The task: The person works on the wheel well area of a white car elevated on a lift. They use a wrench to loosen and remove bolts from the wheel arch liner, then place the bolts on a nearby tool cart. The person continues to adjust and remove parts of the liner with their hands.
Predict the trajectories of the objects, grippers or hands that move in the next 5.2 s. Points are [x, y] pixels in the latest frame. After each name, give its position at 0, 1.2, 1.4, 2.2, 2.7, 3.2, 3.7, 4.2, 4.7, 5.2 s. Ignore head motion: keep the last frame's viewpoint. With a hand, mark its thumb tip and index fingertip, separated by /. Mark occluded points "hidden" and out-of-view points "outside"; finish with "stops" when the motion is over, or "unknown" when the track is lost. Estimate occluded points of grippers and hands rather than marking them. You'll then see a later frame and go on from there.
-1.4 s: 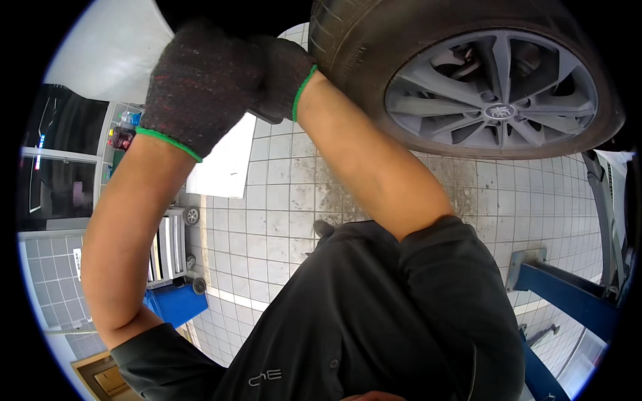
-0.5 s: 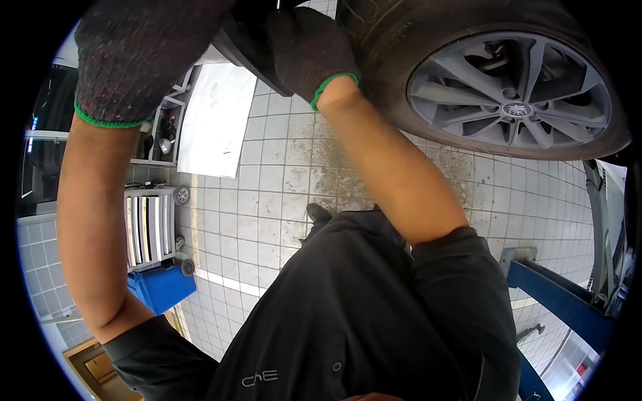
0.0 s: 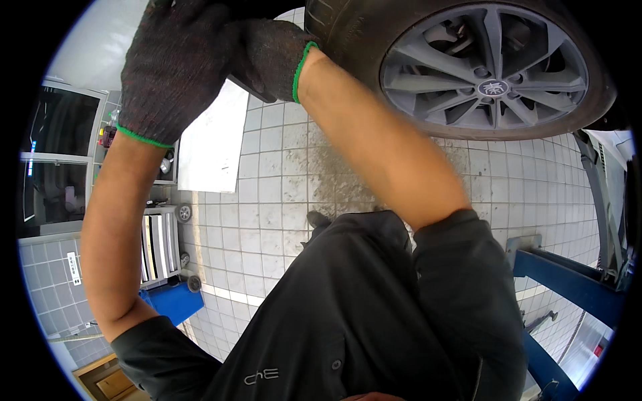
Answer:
small silver wrench: hidden hidden [268, 18] [257, 45] [255, 50] [246, 53] [251, 43] [249, 50] [262, 18] [261, 37]
right hand: [234, 66]/[231, 58] [241, 45]/[245, 28] [245, 54]/[252, 43] [248, 44]/[247, 34] [245, 47]/[239, 38] [260, 78]/[253, 70] [248, 43]/[244, 33] [245, 45]/[238, 34] [239, 47]/[231, 51] [248, 43]/[247, 37]

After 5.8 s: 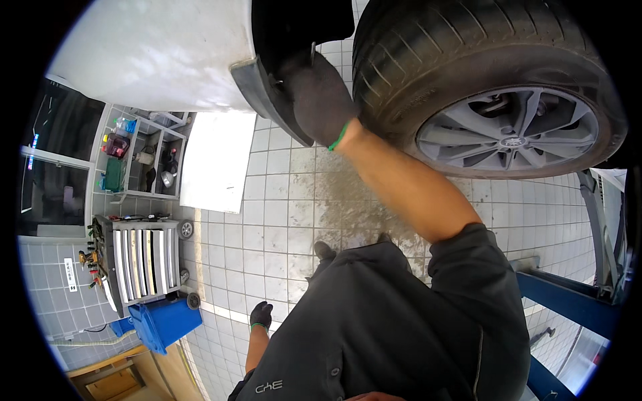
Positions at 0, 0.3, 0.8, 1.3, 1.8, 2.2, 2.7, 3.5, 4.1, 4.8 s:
small silver wrench: [312, 58] [316, 55] [306, 81] [307, 82] [309, 57] [302, 61] [302, 81] [307, 51] [300, 83] [310, 48]
left hand: [270, 305]/[267, 302] [269, 297]/[264, 293] [271, 310]/[267, 307] [269, 306]/[266, 303] [273, 305]/[269, 302] [271, 289]/[266, 285] [275, 314]/[271, 309] [270, 298]/[267, 295] [274, 311]/[270, 309] [274, 299]/[270, 296]
right hand: [282, 86]/[278, 78] [290, 90]/[283, 81] [293, 86]/[287, 79] [291, 85]/[286, 79] [282, 84]/[276, 78] [292, 77]/[290, 69] [287, 83]/[286, 77] [286, 95]/[284, 91] [286, 86]/[284, 77] [280, 75]/[280, 89]

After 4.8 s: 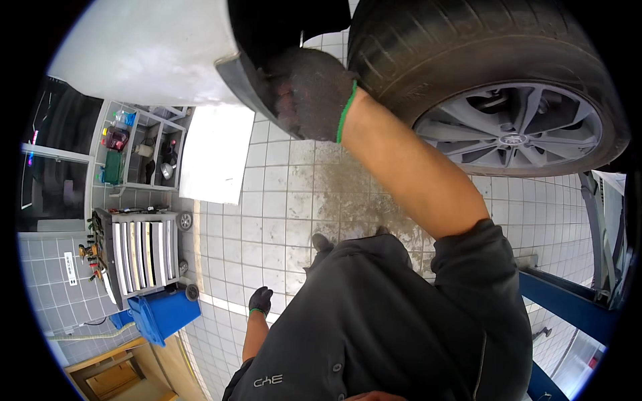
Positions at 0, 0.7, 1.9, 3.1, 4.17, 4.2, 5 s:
small silver wrench: [302, 42] [289, 72] [302, 48] [286, 89] [302, 56] [304, 52] [295, 64]
left hand: [271, 292]/[267, 289] [276, 303]/[272, 300] [267, 302]/[264, 298] [278, 299]/[274, 297] [266, 284]/[263, 280] [266, 282]/[262, 279] [281, 284]/[277, 280]
right hand: [272, 70]/[272, 85] [278, 79]/[270, 73] [277, 66]/[277, 58] [272, 74]/[273, 68] [269, 68]/[272, 63] [270, 68]/[273, 63] [285, 70]/[282, 55]

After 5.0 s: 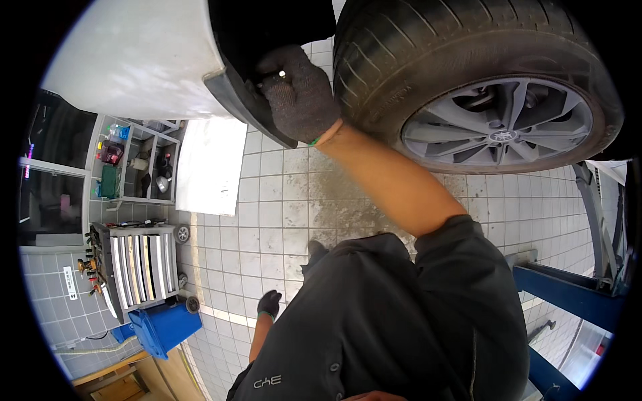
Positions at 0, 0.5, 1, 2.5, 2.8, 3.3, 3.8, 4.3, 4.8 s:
small silver wrench: [281, 75] [272, 97] [284, 79] [334, 154] [338, 156] [348, 160] [344, 168] [268, 47] [251, 48]
left hand: [281, 292]/[277, 289] [269, 309]/[267, 307] [270, 303]/[265, 300] [267, 118]/[245, 148] [268, 123]/[246, 146] [268, 127]/[249, 150] [268, 128]/[249, 153] [284, 167]/[267, 179] [272, 245]/[261, 247]
right hand: [272, 82]/[268, 66] [257, 90]/[257, 79] [264, 84]/[254, 77] [323, 161]/[313, 154] [327, 161]/[316, 159] [331, 168]/[322, 165] [337, 176]/[326, 166] [252, 54]/[248, 41] [232, 63]/[227, 52]

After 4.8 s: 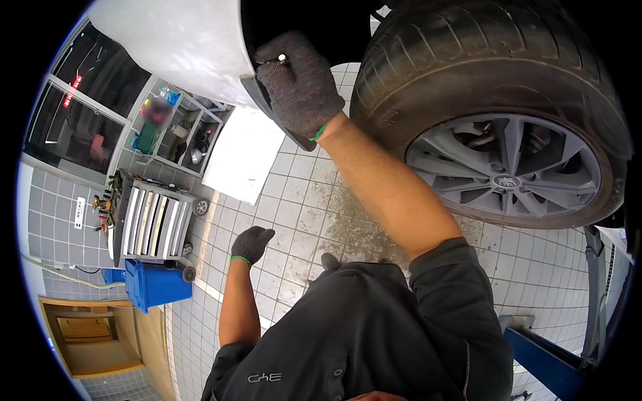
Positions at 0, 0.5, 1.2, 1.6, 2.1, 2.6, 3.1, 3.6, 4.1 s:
small silver wrench: [281, 59] [288, 56] [288, 69] [291, 70] [246, 57] [443, 255] [450, 317] [486, 305] [556, 284]
left hand: [273, 232]/[264, 233] [268, 247]/[261, 249] [276, 250]/[271, 252] [274, 247]/[269, 249] [276, 199]/[269, 197] [295, 123]/[272, 135] [299, 125]/[282, 135] [454, 273]/[456, 255] [544, 294]/[551, 287]
right hand: [265, 68]/[262, 59] [271, 65]/[268, 55] [268, 63]/[267, 55] [271, 60]/[268, 57] [257, 65]/[259, 58] [436, 265]/[436, 260] [441, 326]/[442, 324] [484, 305]/[482, 297] [552, 295]/[554, 278]

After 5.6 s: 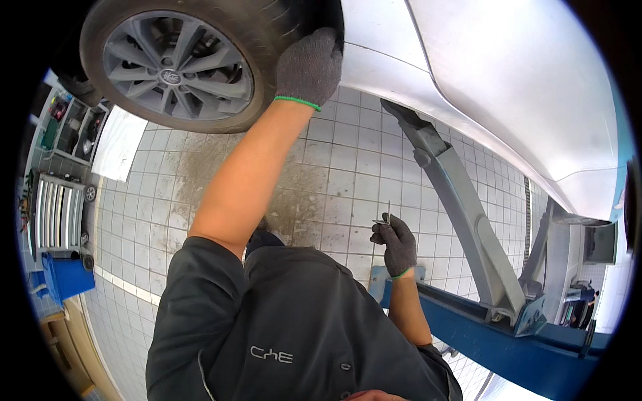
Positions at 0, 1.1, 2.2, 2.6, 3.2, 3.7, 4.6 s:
small silver wrench: [387, 217] [322, 37] [321, 46] [323, 47] [321, 61] [321, 63] [336, 46]
left hand: [335, 48]/[330, 44] [328, 48]/[320, 53] [314, 27]/[312, 5] [309, 29]/[299, 12] [316, 27]/[316, 22] [302, 44]/[311, 34] [316, 36]/[312, 32]
right hand: [385, 226]/[384, 219] [331, 73]/[333, 62] [327, 45]/[316, 46] [332, 48]/[319, 48] [305, 56]/[314, 44] [309, 62]/[313, 50] [319, 52]/[329, 46]

